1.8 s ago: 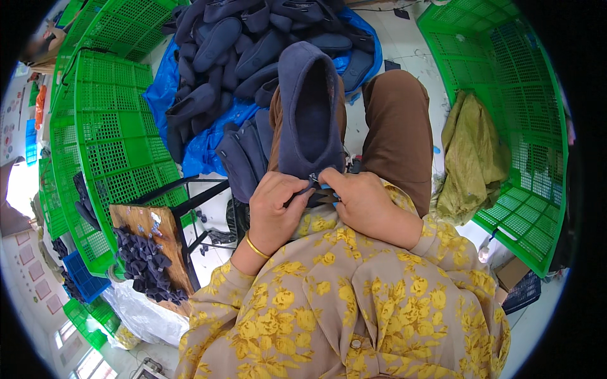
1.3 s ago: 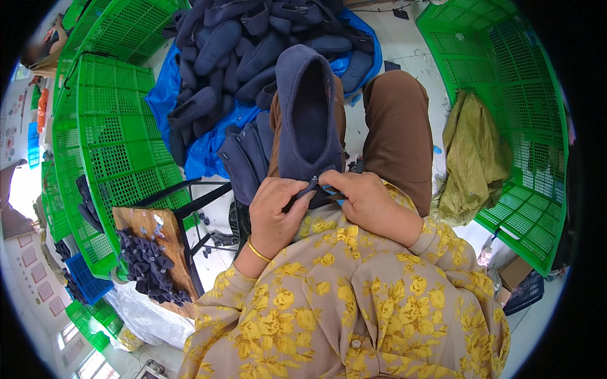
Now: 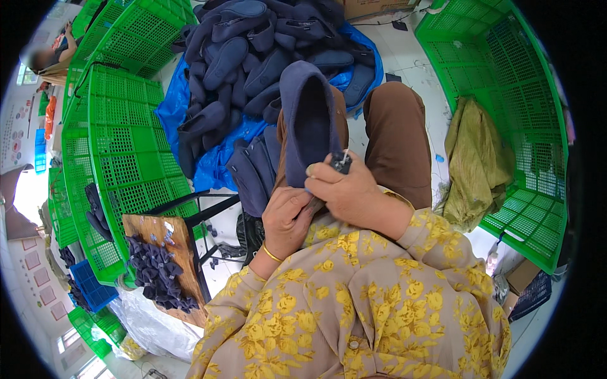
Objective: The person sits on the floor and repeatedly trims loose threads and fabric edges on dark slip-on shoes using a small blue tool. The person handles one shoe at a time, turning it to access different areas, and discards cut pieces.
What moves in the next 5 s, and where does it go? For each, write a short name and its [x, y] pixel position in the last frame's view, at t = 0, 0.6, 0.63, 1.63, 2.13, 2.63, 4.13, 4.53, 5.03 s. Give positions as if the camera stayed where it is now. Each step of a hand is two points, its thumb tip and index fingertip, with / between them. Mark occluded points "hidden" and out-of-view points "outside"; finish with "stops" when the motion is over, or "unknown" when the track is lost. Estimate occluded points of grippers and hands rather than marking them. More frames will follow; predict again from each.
navy slip-on shoe with bow: [309, 135] [315, 143] [313, 141] [332, 167] [340, 168] [338, 164] [350, 163] stops
small dark thread snips: [340, 164] [365, 154] [369, 153] [415, 197] [463, 242] [396, 170] [412, 154] [407, 149] [406, 147]
left hand: [310, 204]/[312, 195] [297, 173]/[307, 164] [294, 172]/[302, 165] [339, 123]/[335, 124] [341, 128]/[338, 127] [347, 119]/[345, 123] [353, 128]/[350, 127] stops
right hand: [322, 188]/[314, 185] [338, 157]/[330, 159] [342, 156]/[334, 158] [399, 191]/[396, 189] [465, 226]/[465, 236] [375, 174]/[379, 177] [388, 160]/[380, 146] [379, 157]/[371, 154] [376, 154]/[370, 152]

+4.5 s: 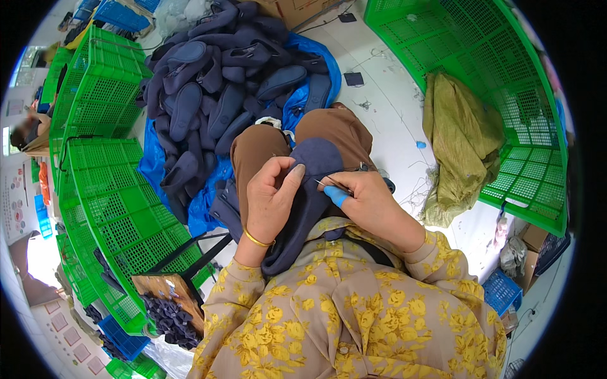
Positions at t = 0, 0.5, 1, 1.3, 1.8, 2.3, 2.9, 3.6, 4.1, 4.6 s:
small dark thread snips: [361, 171] [359, 171] [354, 168] [355, 168] [360, 169] [355, 169] [341, 158] [444, 123] hidden hidden
left hand: [298, 169]/[297, 168] [297, 170]/[298, 167] [297, 170]/[299, 166] [300, 171]/[304, 167] [299, 168]/[307, 166] [299, 167]/[307, 167] [303, 173]/[307, 170] [306, 163]/[306, 169] [305, 158]/[300, 165] [318, 179]/[304, 184]
right hand: [331, 190]/[325, 187] [326, 189]/[322, 186] [326, 186]/[320, 184] [335, 189]/[320, 180] [339, 191]/[326, 178] [331, 190]/[324, 174] [314, 178]/[311, 165] [412, 121]/[411, 115] unknown

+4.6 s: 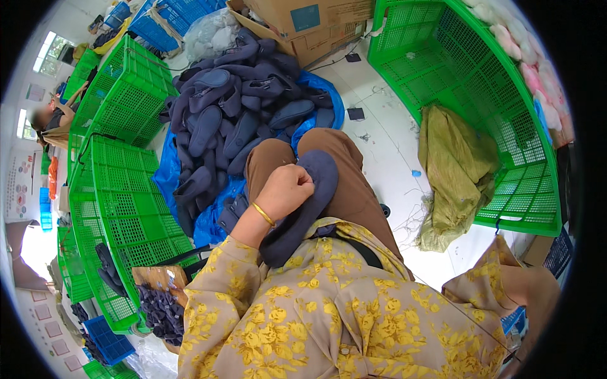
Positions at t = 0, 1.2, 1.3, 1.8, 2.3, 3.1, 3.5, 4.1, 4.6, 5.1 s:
small dark thread snips: hidden [440, 191] [442, 195] [483, 203] [453, 192] [350, 161] [355, 157] [453, 174] [462, 176] [453, 172]
left hand: [317, 184]/[305, 188] [293, 177]/[293, 181] [299, 175]/[294, 180] [313, 175]/[299, 174] [321, 183]/[311, 190] [310, 185]/[312, 185] [314, 185]/[315, 184] [313, 179]/[312, 182] [319, 180]/[321, 177] [311, 170]/[310, 168]
right hand: [537, 313]/[543, 301] [443, 178]/[442, 183] [442, 183]/[441, 187] [490, 193]/[488, 196] [561, 233]/[561, 231] [330, 188]/[323, 181] [326, 173]/[324, 168] [459, 160]/[457, 161] [471, 161]/[469, 162] [446, 176]/[446, 153]

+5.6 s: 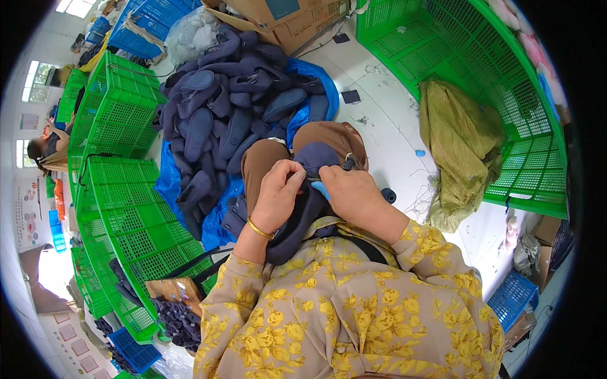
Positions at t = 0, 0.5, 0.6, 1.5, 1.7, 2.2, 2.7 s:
navy slip-on shoe with bow: [304, 204] [300, 202] [297, 205] [255, 233] [249, 230] [242, 239] [228, 254]
small dark thread snips: [348, 165] [362, 161] [346, 160] [366, 149] [374, 152] [364, 210] [351, 224]
plain navy slip-on shoe: hidden hidden hidden hidden hidden [272, 198] [297, 197]
left hand: [303, 172]/[301, 174] [286, 202]/[276, 188] [283, 210]/[277, 198] [256, 231]/[254, 236] [252, 229]/[249, 236] [253, 194]/[251, 195] [307, 219]/[308, 212]
right hand: [331, 188]/[330, 181] [332, 173]/[332, 156] [322, 184]/[312, 165] [351, 153]/[349, 151] [359, 157]/[357, 154] [345, 239]/[333, 223] [343, 232]/[340, 222]

